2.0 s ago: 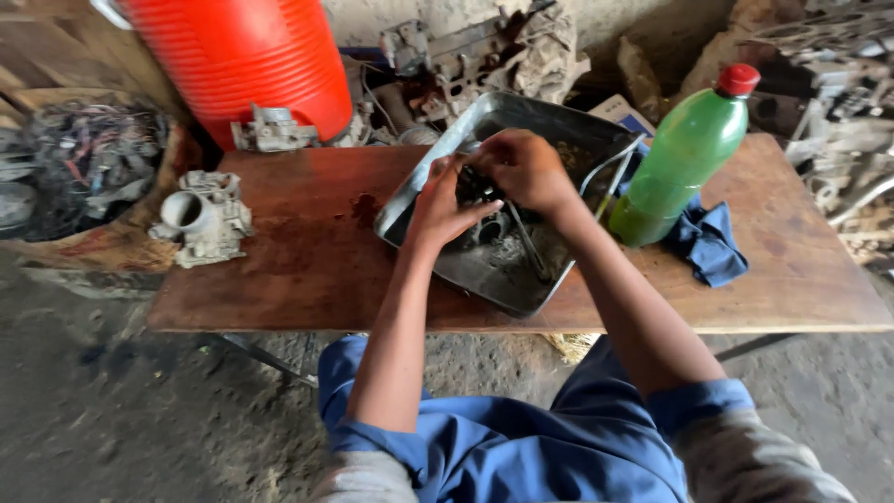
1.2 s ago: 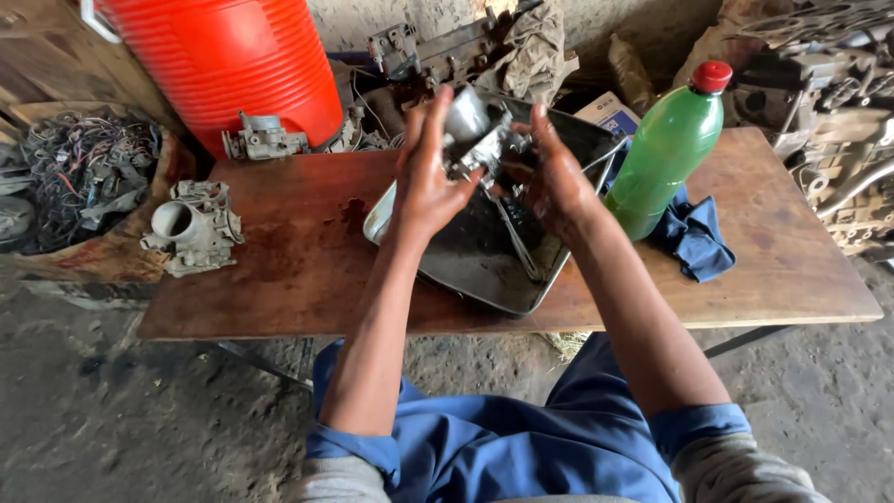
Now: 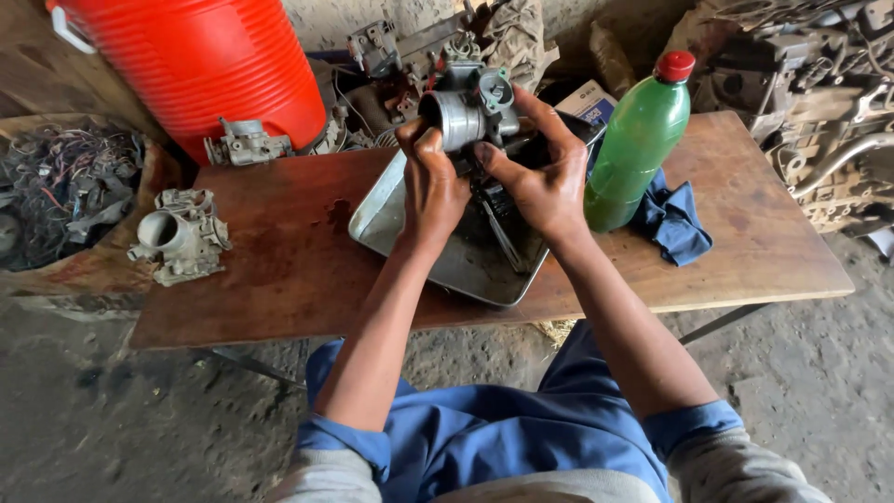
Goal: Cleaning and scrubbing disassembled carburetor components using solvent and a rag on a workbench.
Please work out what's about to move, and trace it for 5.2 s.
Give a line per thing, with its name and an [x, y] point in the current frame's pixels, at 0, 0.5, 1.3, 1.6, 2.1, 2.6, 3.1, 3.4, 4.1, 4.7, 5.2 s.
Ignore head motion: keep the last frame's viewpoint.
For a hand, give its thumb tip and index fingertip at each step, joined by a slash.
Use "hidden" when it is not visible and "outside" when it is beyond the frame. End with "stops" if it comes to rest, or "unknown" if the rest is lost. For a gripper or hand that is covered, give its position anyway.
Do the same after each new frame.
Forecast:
metal carburetor body with black bracket: [471, 119] [457, 143] [456, 170] [452, 170] [455, 174] [455, 179] [447, 177] [442, 172] [431, 177] [436, 183] [434, 186]
toothbrush: [500, 233] [500, 233] [500, 233] [500, 233] [500, 233] [500, 233] [500, 233] [500, 233] [501, 185] [485, 199] [483, 197]
left hand: [454, 152]/[442, 135] [479, 171]/[428, 162] [468, 197]/[425, 174] [476, 209]/[421, 171] [476, 220]/[425, 181] [463, 220]/[428, 135] [458, 193]/[410, 139] [461, 190]/[424, 136] [428, 181]/[402, 151] [436, 187]/[412, 159] [436, 186]/[409, 160]
right hand: [482, 149]/[512, 88] [505, 105]/[494, 95] [500, 95]/[491, 89] [505, 187]/[490, 174] [485, 197]/[479, 180] [494, 182]/[494, 152] [474, 188]/[495, 156] [477, 197]/[497, 160] [507, 219]/[517, 213] [489, 221]/[484, 202] [488, 212]/[479, 203]

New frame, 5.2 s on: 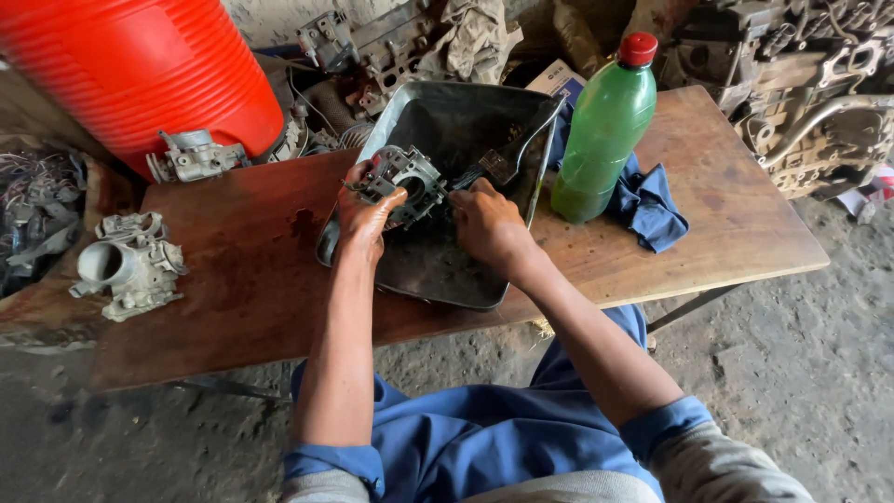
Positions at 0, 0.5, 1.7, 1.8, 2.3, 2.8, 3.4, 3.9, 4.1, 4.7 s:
metal carburetor body with black bracket: [401, 186] [397, 187] [399, 156] [392, 160] [381, 167] [386, 166] [377, 161] [375, 168] stops
green plastic bottle with red cap: [606, 130] [606, 130] [557, 97] [574, 75] [554, 73] [552, 70] [563, 66] [560, 66] [569, 64] [596, 73]
toothbrush: [450, 198] [450, 195] [489, 222] stops
left hand: [403, 186]/[372, 161] [396, 186]/[366, 165] [399, 178]/[366, 118] [393, 179]/[363, 121] [376, 162]/[364, 122] [380, 181]/[372, 116] [367, 165]/[359, 112] [375, 181]/[341, 133] [379, 176]/[376, 185] [374, 159]/[369, 167]
right hand: [458, 212]/[448, 202] [463, 213]/[453, 204] [551, 126]/[581, 55] [565, 58]/[547, 35] [554, 56]/[532, 51] [577, 46]/[551, 38] [581, 43]/[566, 42] [578, 65]/[551, 36] [582, 53]/[560, 37] [597, 88]/[570, 55]

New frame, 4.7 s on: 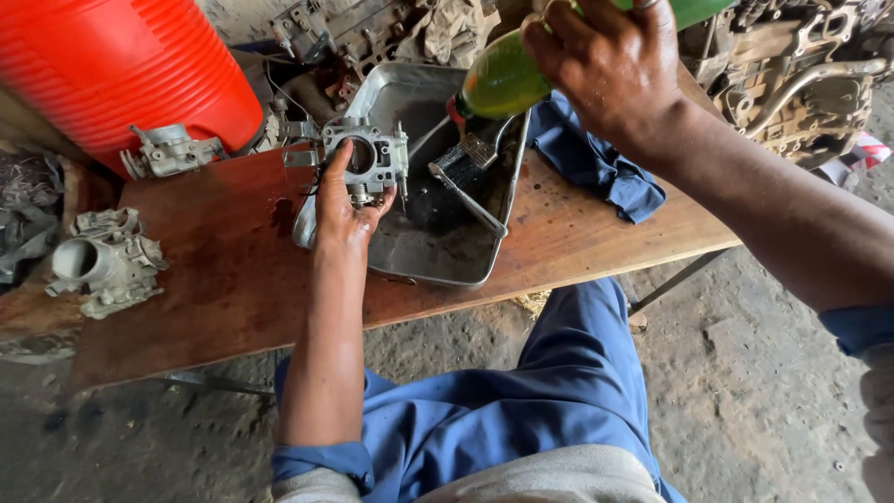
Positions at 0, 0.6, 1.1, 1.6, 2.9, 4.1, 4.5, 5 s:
metal carburetor body with black bracket: [358, 156] [344, 147] [339, 95] [349, 109] [418, 147] [428, 160] [437, 154] [428, 149]
green plastic bottle with red cap: [566, 39] [573, 71] [562, 70] [584, 51] [565, 107] stops
left hand: [350, 142]/[348, 152] [346, 142]/[337, 146] [352, 115]/[289, 68] [355, 133]/[356, 128] [404, 143]/[375, 108] [417, 166]/[409, 124] [428, 162]/[419, 116] [415, 170]/[397, 117]
right hand: [570, 57]/[539, 22] [568, 97]/[538, 37] [530, 110]/[557, 32] [547, 94]/outside [465, 155]/[460, 166] [449, 159]/[454, 177] [456, 155]/[461, 171] [455, 158]/[462, 165]

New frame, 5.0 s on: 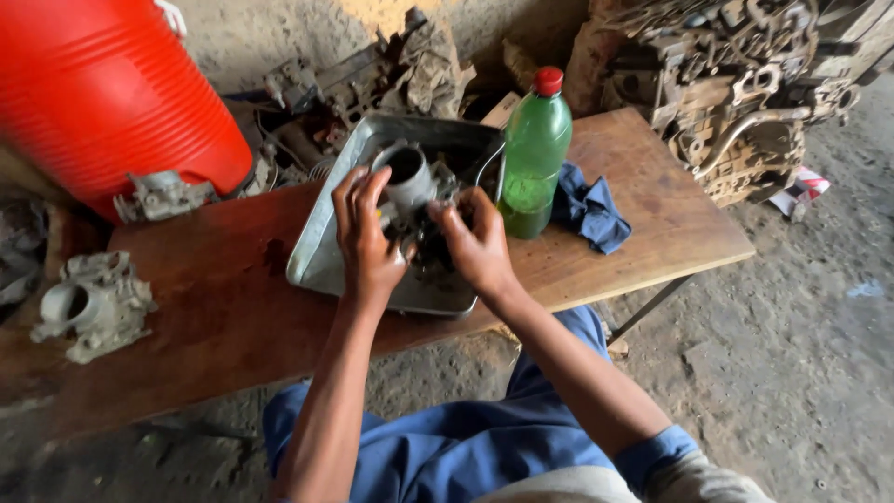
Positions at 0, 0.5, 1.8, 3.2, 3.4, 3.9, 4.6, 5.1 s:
metal carburetor body with black bracket: [413, 196] [368, 195] [377, 197] [390, 212] [396, 208] [399, 195] [428, 204] [438, 224]
rectangular metal tray: [402, 214] [402, 214] [402, 214] [395, 217] [369, 224] [307, 239] [287, 242] [287, 240]
blue rag: [596, 214] [596, 214] [586, 182] [533, 280] [518, 269] [455, 282] [455, 282] [463, 291]
left hand: [403, 214]/[387, 170] [399, 212]/[340, 181] [398, 208]/[355, 182] [417, 208]/[368, 195] [420, 206]/[374, 192] [431, 196]/[383, 181] [458, 196]/[415, 184] [466, 201]/[427, 194]
right hand: [438, 203]/[445, 209] [550, 232]/[531, 221] [628, 110]/[628, 106] [477, 241]/[488, 240] [448, 249]/[460, 246] [388, 258]/[407, 258] [387, 303]/[395, 288] [448, 317]/[450, 291]

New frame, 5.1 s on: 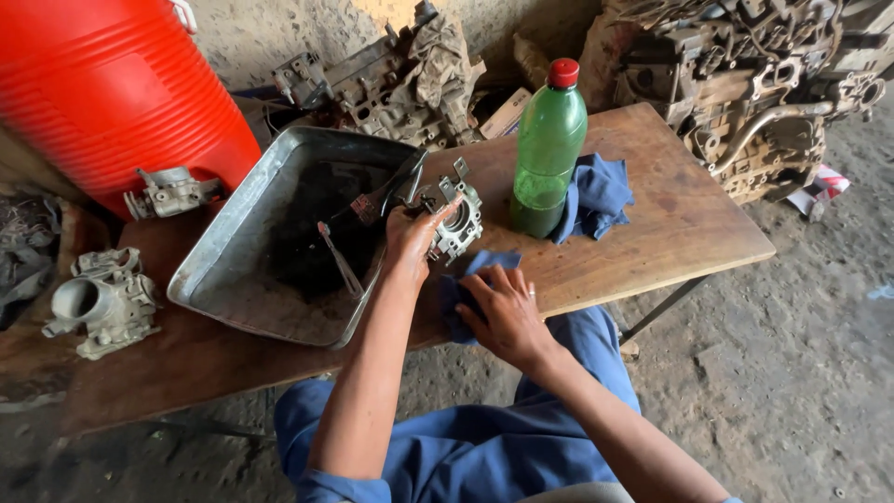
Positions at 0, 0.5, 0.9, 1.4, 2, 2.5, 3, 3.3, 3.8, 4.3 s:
metal carburetor body with black bracket: [450, 218] [450, 209] [445, 204] [445, 209] [432, 212] [432, 205] [432, 213] [429, 216] [433, 210] [425, 210]
blue rag: [478, 286] [483, 238] [472, 219] [472, 215] [462, 206] [459, 216] [463, 247] [459, 221] [464, 239] [459, 218]
left hand: [479, 195]/[438, 187] [466, 204]/[407, 139] [477, 197]/[455, 169] [473, 193]/[460, 173] [456, 187]/[449, 177] [457, 175]/[446, 168] [453, 179]/[439, 171] [461, 180]/[448, 171] [454, 176]/[446, 182] [445, 172]/[437, 179]
right hand: [460, 312]/[462, 287] [498, 234]/[509, 217] [454, 241]/[462, 219] [447, 240]/[453, 217] [458, 239]/[444, 218] [436, 227]/[436, 189] [476, 259]/[454, 232] [467, 220]/[443, 198] [463, 273]/[449, 239] [459, 262]/[446, 215]

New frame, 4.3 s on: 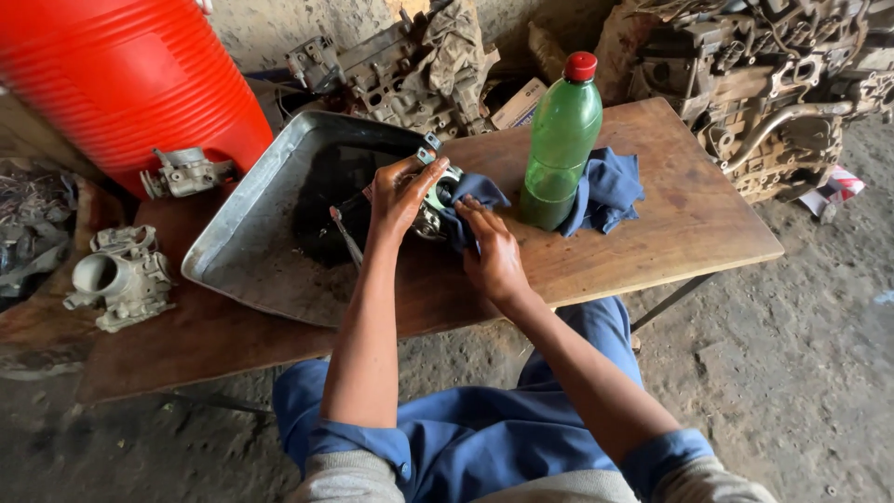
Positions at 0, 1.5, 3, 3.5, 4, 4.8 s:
blue rag: [472, 207] [462, 232] [465, 237] [463, 202] [477, 222] [476, 203]
left hand: [459, 161]/[450, 167] [462, 154]/[457, 165] [454, 148]/[443, 160] [462, 152]/[452, 159] [470, 154]/[455, 151] [473, 151]/[453, 145]
right hand: [469, 250]/[458, 203] [449, 253]/[476, 216] [473, 236]/[474, 221] [451, 195]/[448, 171] [468, 200]/[468, 181] [474, 217]/[468, 191]

